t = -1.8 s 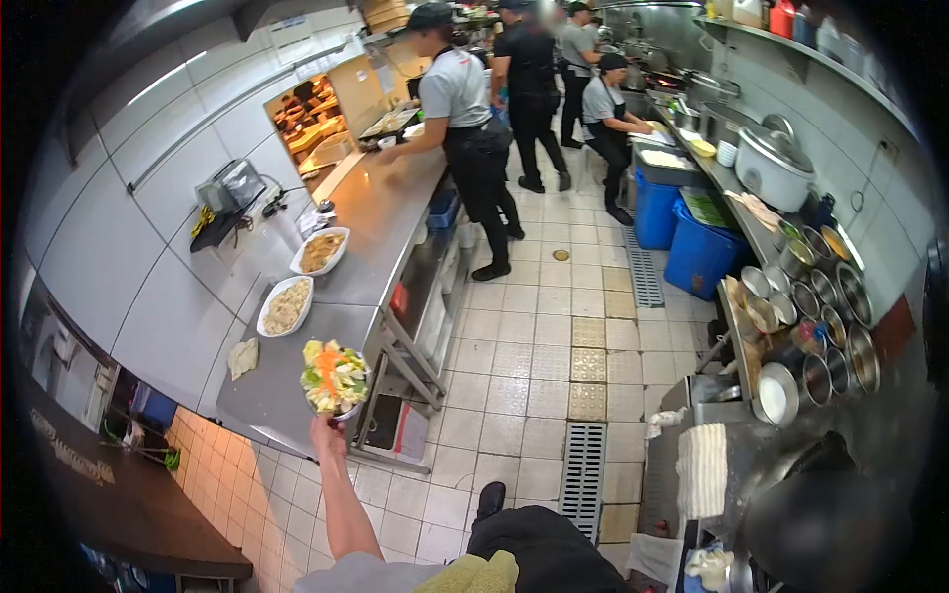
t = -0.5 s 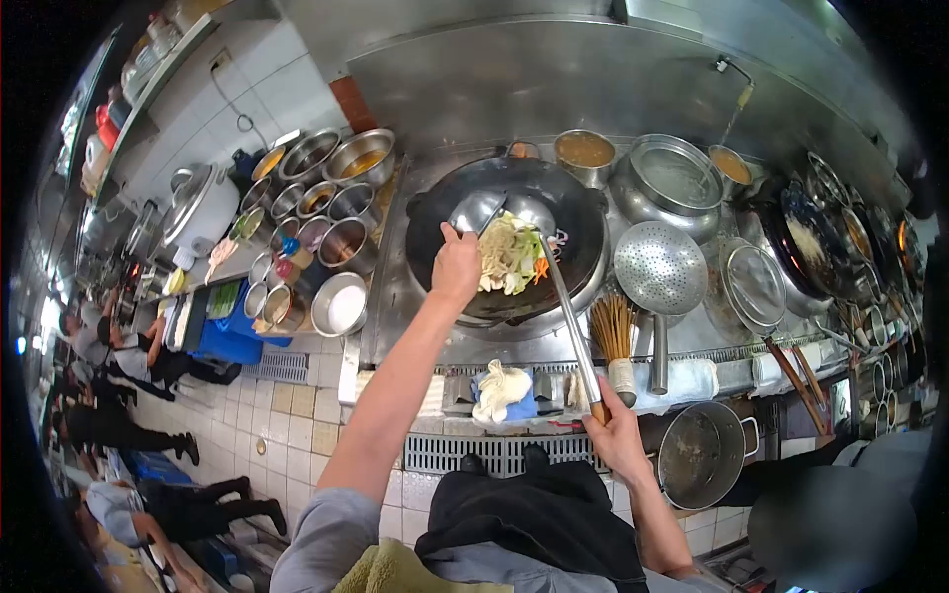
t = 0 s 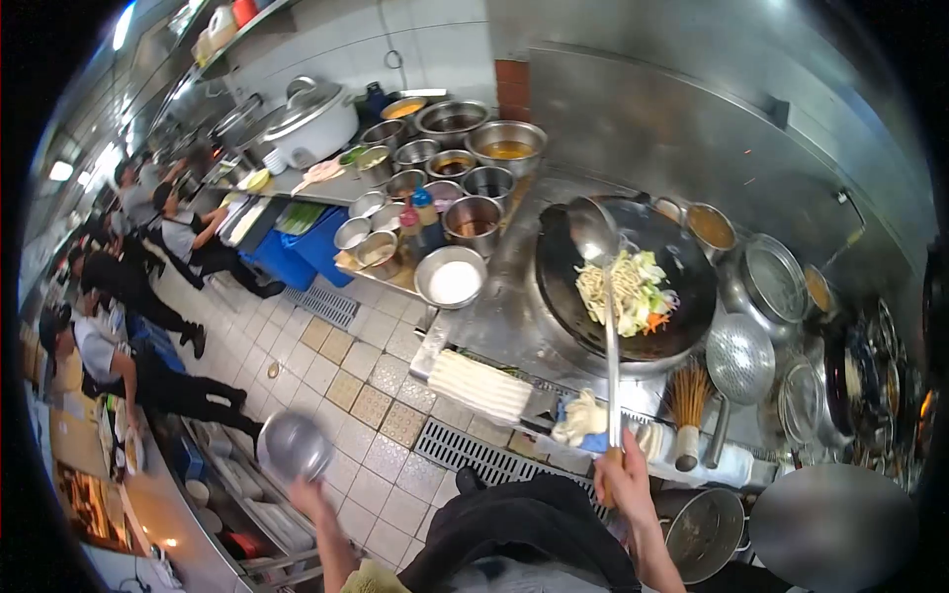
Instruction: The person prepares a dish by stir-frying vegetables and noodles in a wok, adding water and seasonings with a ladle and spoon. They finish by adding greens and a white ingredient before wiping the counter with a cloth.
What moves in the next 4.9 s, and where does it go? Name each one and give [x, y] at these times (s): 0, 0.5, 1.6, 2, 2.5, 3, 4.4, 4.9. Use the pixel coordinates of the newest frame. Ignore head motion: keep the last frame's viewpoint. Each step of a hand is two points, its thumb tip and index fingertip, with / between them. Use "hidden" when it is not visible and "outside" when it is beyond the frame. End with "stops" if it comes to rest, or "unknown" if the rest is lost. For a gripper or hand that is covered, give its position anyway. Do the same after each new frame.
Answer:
long steel ladle with wooden grip: [609, 314] [474, 248] [573, 241] [466, 194] [475, 192] [634, 306] [671, 382] [718, 516]
left hand: [300, 478]/[305, 476] outside [479, 403]/[475, 372] [478, 404]/[480, 371] [478, 404]/[481, 372] [522, 399]/[521, 369] [609, 359]/[599, 354] [621, 365]/[610, 359]
right hand: [604, 457]/[613, 420] [501, 285]/[505, 288] [580, 361]/[594, 323] [476, 242]/[479, 236] [498, 237]/[497, 240] [617, 393]/[630, 374] [650, 507]/[671, 469] [612, 577]/[624, 571]

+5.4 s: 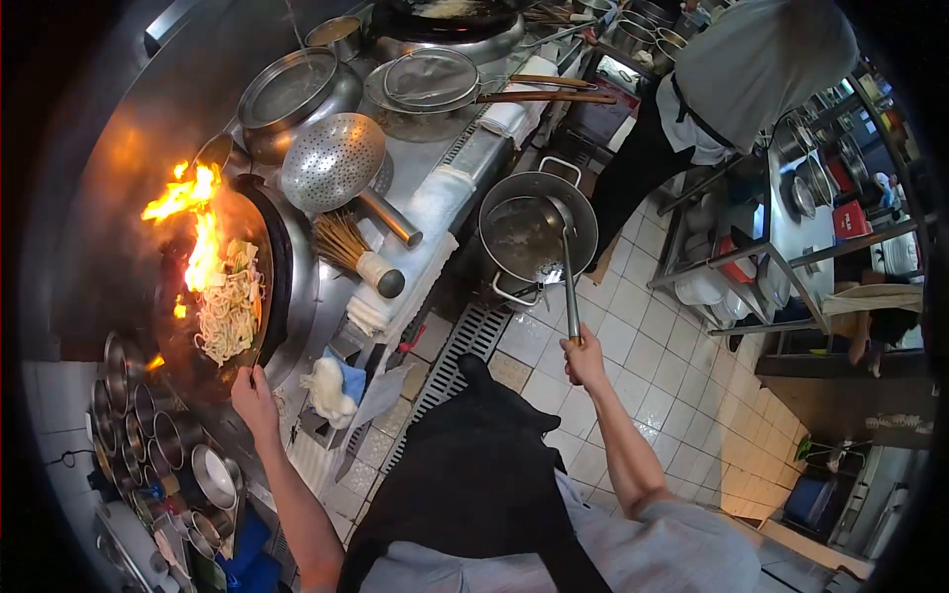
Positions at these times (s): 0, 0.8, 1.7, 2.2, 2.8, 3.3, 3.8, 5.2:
long steel ladle with wooden grip: [568, 274] [538, 266] [356, 244] [224, 317] [545, 267] [539, 278] [541, 244] [547, 268]
left hand: [256, 366]/[254, 383] [257, 366]/[256, 381] [254, 373]/[254, 381] [251, 380]/[252, 386] [255, 371]/[256, 384] [256, 372]/[257, 385] [253, 373]/[255, 384] [376, 501]/[382, 518]
right hand: [563, 345]/[568, 335] [575, 307]/[569, 309] [509, 332]/[447, 323] [302, 362]/[282, 333] [555, 350]/[561, 327] [579, 313]/[576, 316] [633, 362]/[598, 333] [559, 334]/[559, 323]

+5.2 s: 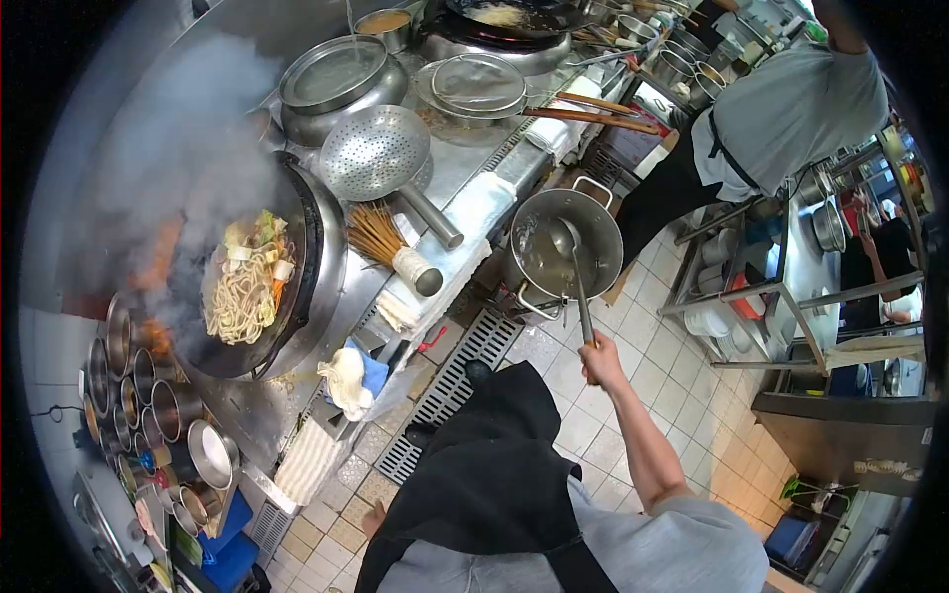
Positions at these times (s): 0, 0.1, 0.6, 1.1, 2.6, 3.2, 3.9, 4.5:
long steel ladle with wooden grip: [577, 285] [575, 283] [604, 298] [502, 205] [253, 312] [243, 242] [119, 438] [127, 468]
left hand: [375, 497]/[379, 514] [366, 479]/[372, 497] [413, 439]/[409, 454] [463, 351]/[437, 329] [443, 410]/[420, 403] [451, 518]/[441, 522] [380, 558]/[383, 561] [410, 572]/[413, 571]
right hand: [581, 350]/[582, 340] [581, 337]/[583, 333] [637, 365]/[631, 362] [636, 343]/[585, 314] [358, 338]/[331, 311] [323, 299]/[306, 267] [158, 452]/[153, 440] [153, 476]/[150, 470]

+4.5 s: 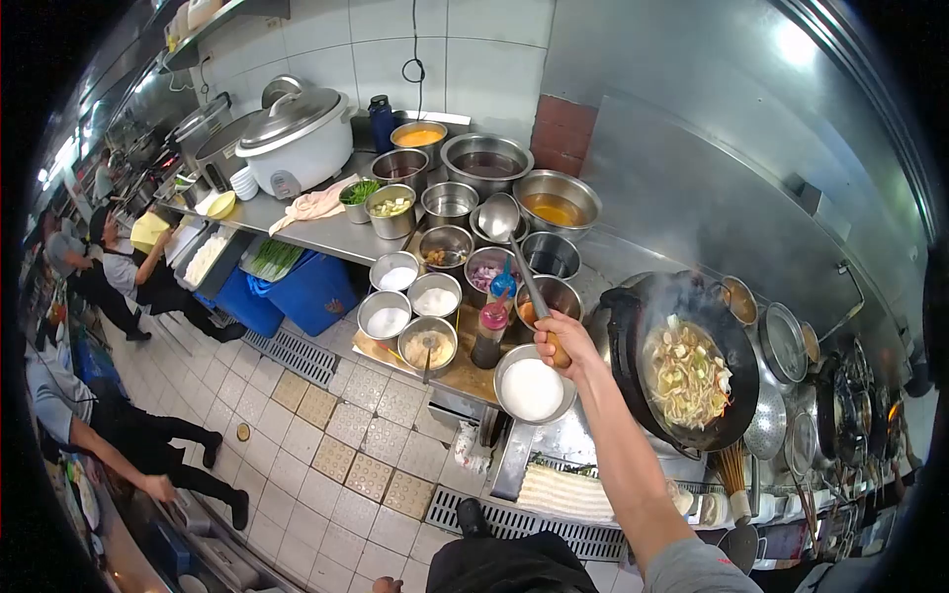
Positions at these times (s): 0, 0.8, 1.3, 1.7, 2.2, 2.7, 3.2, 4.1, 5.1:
long steel ladle with wooden grip: [522, 267] [729, 448] [725, 453] [745, 438] [716, 400] [645, 460] [615, 458] [464, 468] [459, 445]
small metal spoon: [427, 363] [427, 363] [427, 363] [427, 363] [427, 363] [429, 350] [420, 344] [382, 342] [394, 337]
left hand: [397, 583]/[395, 582] [419, 563]/[412, 562] [418, 548]/[407, 544] [405, 584]/[397, 584] [395, 474]/[390, 461] [419, 374]/[430, 370] [405, 352]/[409, 347] [362, 329]/[367, 337] [376, 322]/[382, 330]
right hand: [538, 325]/[538, 317] [716, 536]/[722, 509] [717, 537]/[722, 512] [718, 504]/[725, 484] [710, 468]/[712, 449] [575, 550]/[601, 537] [508, 565]/[554, 552] outside/[448, 589] outside/[439, 571]

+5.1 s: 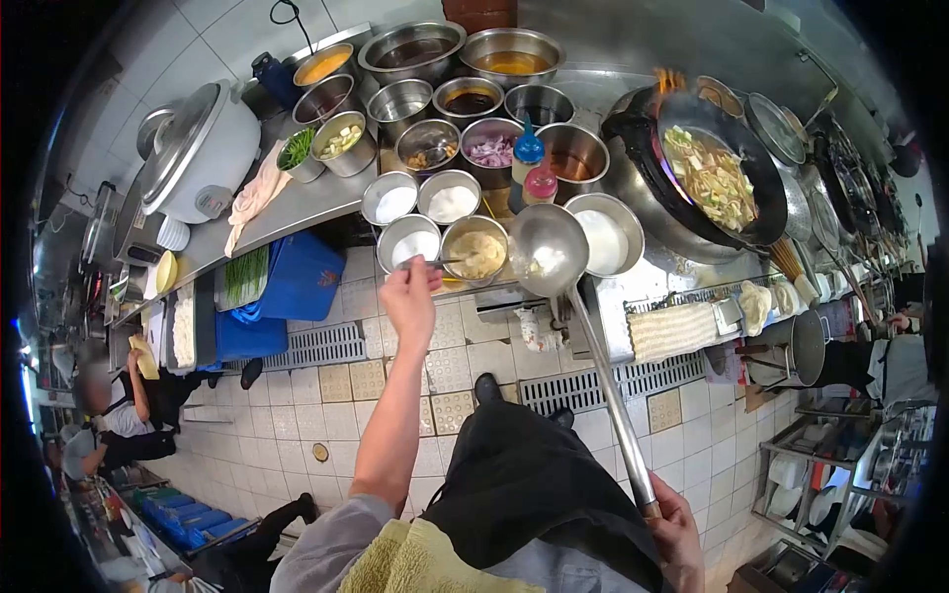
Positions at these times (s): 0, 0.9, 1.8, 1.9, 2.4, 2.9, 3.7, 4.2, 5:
long steel ladle with wooden grip: [590, 335] [586, 336] [574, 334] [574, 333] [560, 311] [524, 290] [525, 281] [529, 290] [516, 284]
small metal spoon: [442, 262] [452, 263] [429, 243] [423, 231] [439, 203] [385, 201] [383, 251] [396, 202] [378, 235]
left hand: [417, 257]/[426, 262] [426, 257]/[434, 263] [394, 243]/[404, 245] [385, 233]/[394, 234] [414, 198]/[421, 206] [345, 204]/[356, 206] [349, 249]/[357, 257] [370, 200]/[378, 205] [354, 224]/[363, 230]
right hand: [642, 525]/[642, 470] [639, 527]/[636, 472] [636, 519]/[633, 465] [635, 520]/[632, 466] [632, 503]/[621, 463] [600, 490]/[596, 435] [595, 475]/[595, 417] [596, 483]/[591, 441] [585, 480]/[586, 421]

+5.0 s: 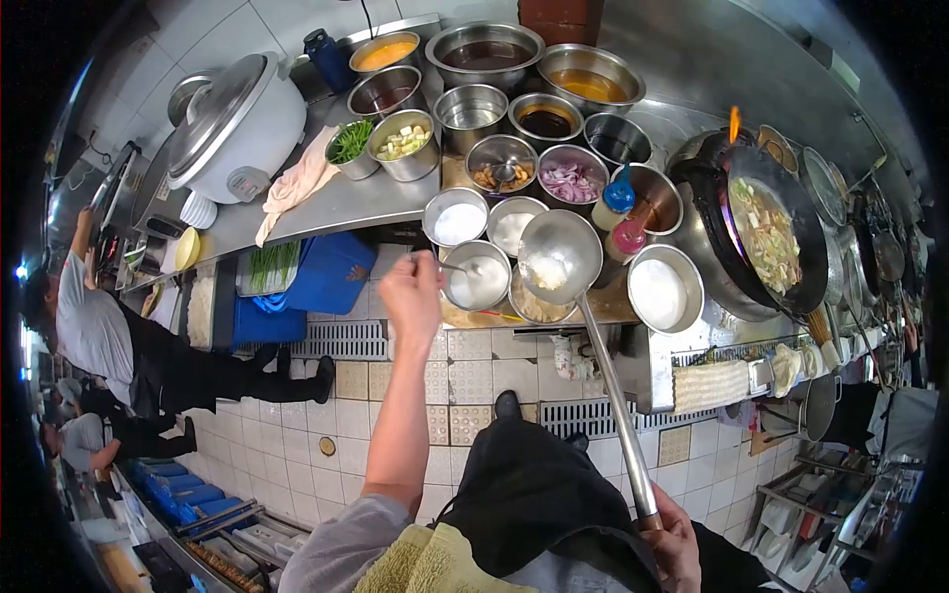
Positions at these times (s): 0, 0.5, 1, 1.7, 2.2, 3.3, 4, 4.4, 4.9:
long steel ladle with wooden grip: [598, 345] [596, 345] [613, 355] [765, 285] [827, 295] [835, 289] [840, 296] [838, 321] [834, 315]
small metal spoon: [452, 267] [462, 261] [503, 231] [534, 289] [526, 286] stops
pink-capped squeeze bottle of dark sauce: [626, 240] [626, 240] [626, 240] [626, 240] [626, 240] [625, 256] [807, 330] [812, 320] [812, 314]
left hand: [428, 252]/[435, 258] [419, 251]/[428, 258] [476, 214]/[482, 224] [516, 280]/[508, 276] [601, 357]/[578, 335] [641, 256]/[616, 243] [799, 350]/[804, 324] [802, 340]/[810, 308] [801, 334]/[809, 302]
right hand: [641, 541]/[643, 484] [640, 538]/[642, 482] [656, 541]/[643, 502] [746, 513]/[747, 451] [825, 371]/[827, 344] [837, 371]/[836, 348] [842, 359]/[836, 339] [845, 384]/[832, 369] [830, 396]/[835, 369]

